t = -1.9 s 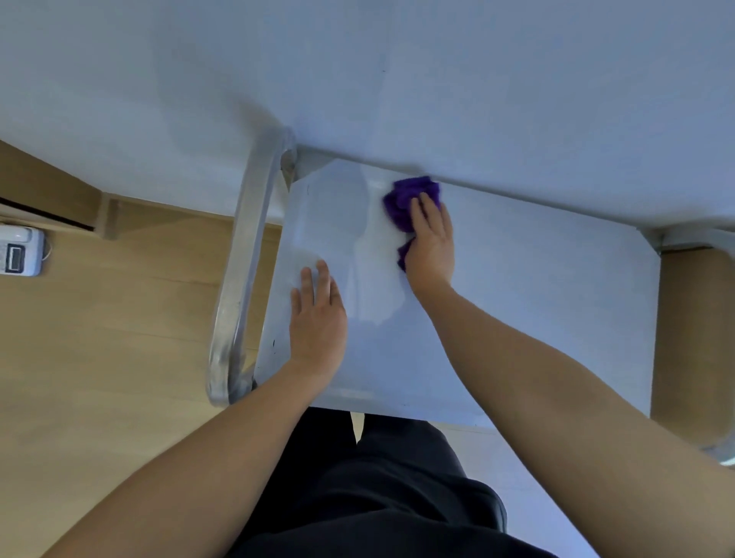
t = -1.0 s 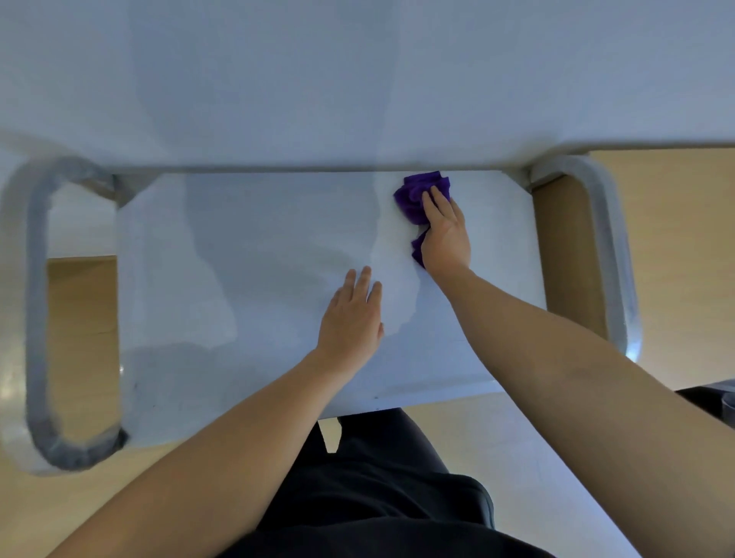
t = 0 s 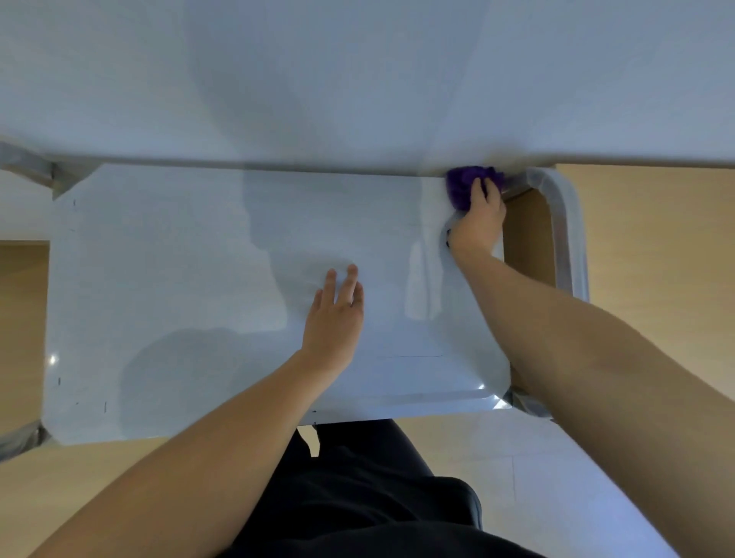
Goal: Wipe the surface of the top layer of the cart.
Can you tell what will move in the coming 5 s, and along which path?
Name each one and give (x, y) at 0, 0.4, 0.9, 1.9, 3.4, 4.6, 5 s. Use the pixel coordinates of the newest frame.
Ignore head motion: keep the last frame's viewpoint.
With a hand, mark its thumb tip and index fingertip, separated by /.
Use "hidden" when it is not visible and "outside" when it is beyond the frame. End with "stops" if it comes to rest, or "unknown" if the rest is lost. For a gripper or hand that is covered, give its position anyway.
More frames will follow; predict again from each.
purple cloth: (473, 192) (354, 202) (483, 215) (478, 303) (204, 270) (469, 316) (478, 367)
left hand: (345, 328)/(352, 284) (348, 326)/(353, 280) (397, 345)/(416, 303) (337, 346)/(341, 305) (184, 375)/(180, 334) (347, 397)/(353, 362) (354, 405)/(357, 369)
right hand: (471, 219)/(482, 180) (380, 247)/(363, 203) (486, 245)/(497, 205) (431, 324)/(484, 300) (231, 318)/(207, 267) (474, 352)/(474, 308) (480, 398)/(483, 364)

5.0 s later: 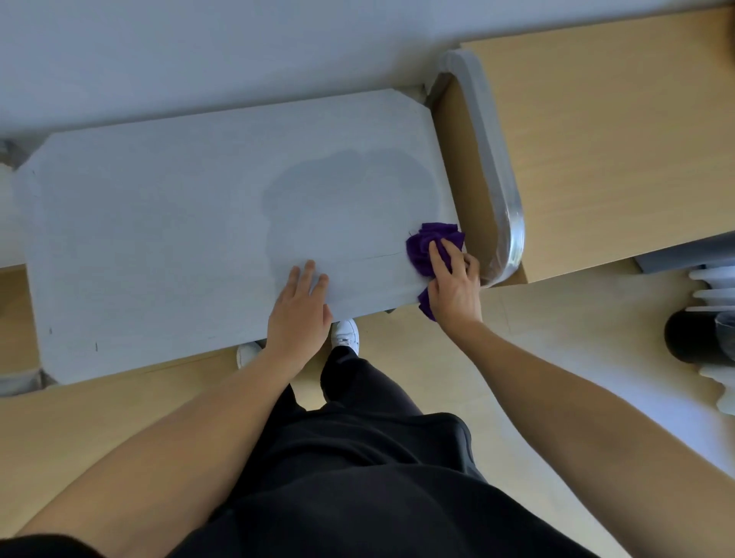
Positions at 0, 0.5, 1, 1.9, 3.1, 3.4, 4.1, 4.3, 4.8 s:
purple cloth: (434, 253) (369, 268) (212, 296) (122, 316) (62, 339) (136, 327) (357, 276) (385, 269) (436, 265)
left hand: (323, 304)/(321, 274) (246, 328)/(247, 298) (112, 358)/(113, 328) (124, 351)/(125, 315) (99, 382)/(75, 340) (170, 366)/(148, 327) (374, 313)/(364, 278) (393, 312)/(392, 274) (342, 324)/(347, 291)
right hand: (441, 281)/(438, 249) (365, 299)/(370, 268) (207, 337)/(210, 296) (156, 347)/(144, 310) (199, 348)/(183, 319) (295, 323)/(292, 295) (422, 300)/(417, 277) (429, 302)/(423, 268) (450, 274)/(448, 247)

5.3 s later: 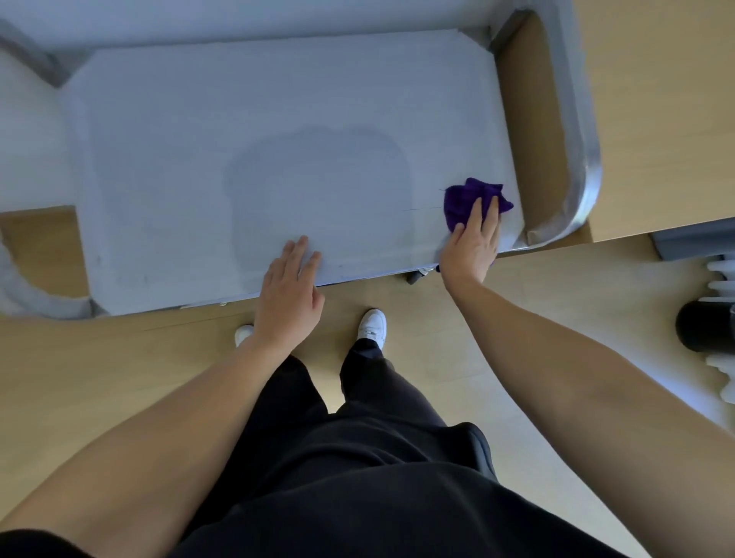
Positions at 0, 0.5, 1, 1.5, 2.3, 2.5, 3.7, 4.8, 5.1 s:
purple cloth: (474, 207) (313, 223) (183, 245) (232, 243) (244, 233) (244, 235) (245, 199) (256, 195) (246, 193)
left hand: (307, 290)/(313, 259) (167, 302)/(169, 268) (147, 293)/(146, 261) (187, 262)/(213, 215) (206, 222)/(209, 207) (203, 238)/(205, 219) (216, 251)/(206, 244) (214, 225)/(213, 213) (206, 234)/(199, 225)
right hand: (464, 227)/(481, 202) (306, 238)/(316, 203) (200, 249)/(206, 217) (266, 249)/(264, 236) (275, 231)/(272, 220) (279, 237)/(275, 227) (303, 231)/(307, 217) (302, 210)/(319, 207) (270, 211)/(277, 167)

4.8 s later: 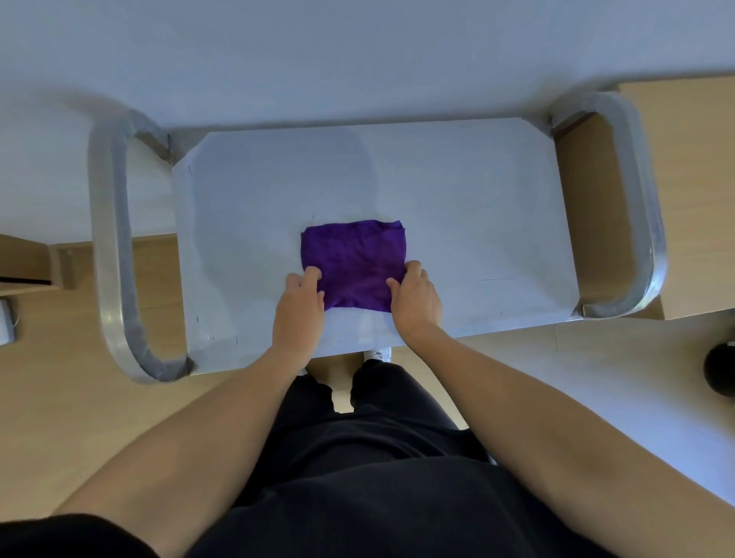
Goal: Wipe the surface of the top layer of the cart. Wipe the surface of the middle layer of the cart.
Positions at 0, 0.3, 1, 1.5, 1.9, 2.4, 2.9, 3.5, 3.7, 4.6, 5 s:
purple cloth: (354, 265) (349, 265) (352, 269) (362, 264) (358, 258) (341, 276) (321, 353) (308, 412) (293, 363) (269, 317) (264, 337)
left hand: (318, 293)/(316, 281) (313, 302)/(305, 293) (314, 268)/(310, 250) (317, 242)/(314, 244) (333, 278)/(337, 270) (272, 317)/(279, 306) (268, 374)/(277, 365) (269, 440)/(275, 422) (267, 385)/(268, 365) (256, 354)/(256, 342) (256, 359)/(257, 350)
right hand: (393, 278)/(407, 274) (367, 280)/(377, 242) (386, 248)/(396, 248) (410, 230)/(415, 238) (385, 270)/(395, 260) (329, 288)/(344, 268) (324, 362)/(335, 349) (313, 421)/(320, 404) (293, 366)/(302, 351) (279, 324)/(281, 314) (266, 341)/(252, 330)

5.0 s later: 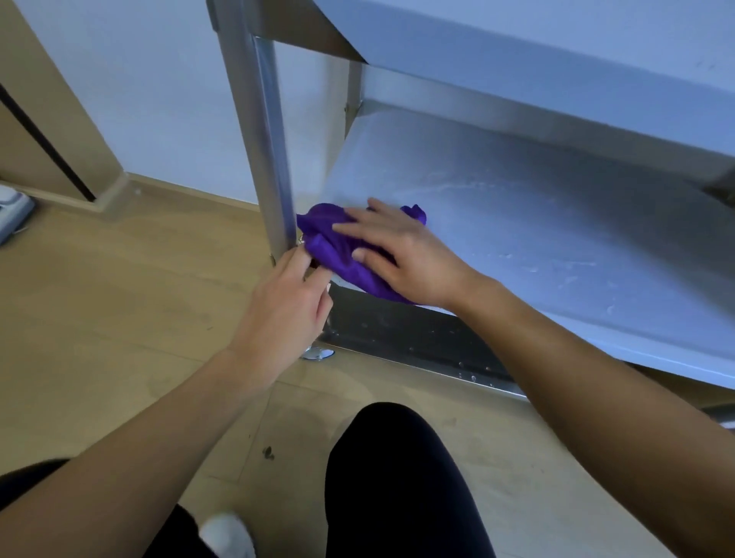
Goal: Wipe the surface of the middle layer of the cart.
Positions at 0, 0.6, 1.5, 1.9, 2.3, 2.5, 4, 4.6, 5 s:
purple cloth: (356, 244) (366, 202) (373, 208) (375, 191) (375, 182) (379, 167) (397, 135) (400, 153) (413, 223)
left hand: (315, 290)/(325, 276) (320, 307)/(328, 262) (326, 306)/(327, 262) (332, 297)/(329, 264) (349, 282)/(355, 262) (348, 286)/(354, 267) (361, 264)/(366, 254) (364, 262)/(367, 251) (359, 254)/(356, 255)
right hand: (357, 249)/(340, 226) (357, 204)/(343, 181) (364, 218)/(352, 194) (368, 194)/(363, 173) (365, 198)/(354, 174) (367, 174)/(360, 154) (388, 138)/(380, 124) (391, 160)/(382, 142) (412, 246)/(392, 221)

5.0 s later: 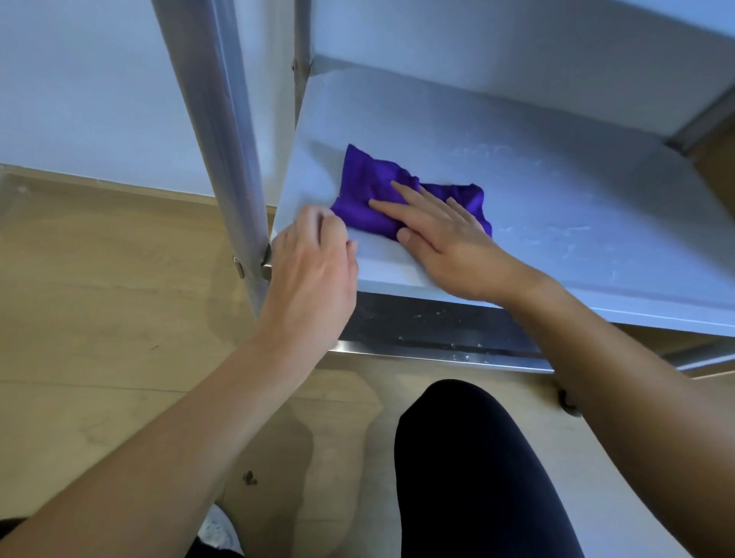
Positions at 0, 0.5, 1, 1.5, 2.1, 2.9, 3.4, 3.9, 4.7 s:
purple cloth: (400, 200) (419, 246) (462, 243) (584, 246) (710, 251) (717, 265) (697, 257) (731, 270) (578, 257)
left hand: (341, 245)/(336, 247) (347, 243)/(344, 232) (411, 259)/(402, 237) (538, 280)/(526, 246) (575, 279)/(563, 258) (580, 280)/(566, 256) (581, 282)/(566, 258) (576, 281)/(561, 257) (418, 262)/(390, 234)
right hand: (401, 228)/(373, 200) (375, 242)/(370, 210) (432, 245)/(420, 207) (562, 245)/(549, 212) (700, 246)/(691, 220) (692, 252)/(682, 223) (682, 254)/(678, 226) (706, 262)/(704, 234) (546, 246)/(549, 213)

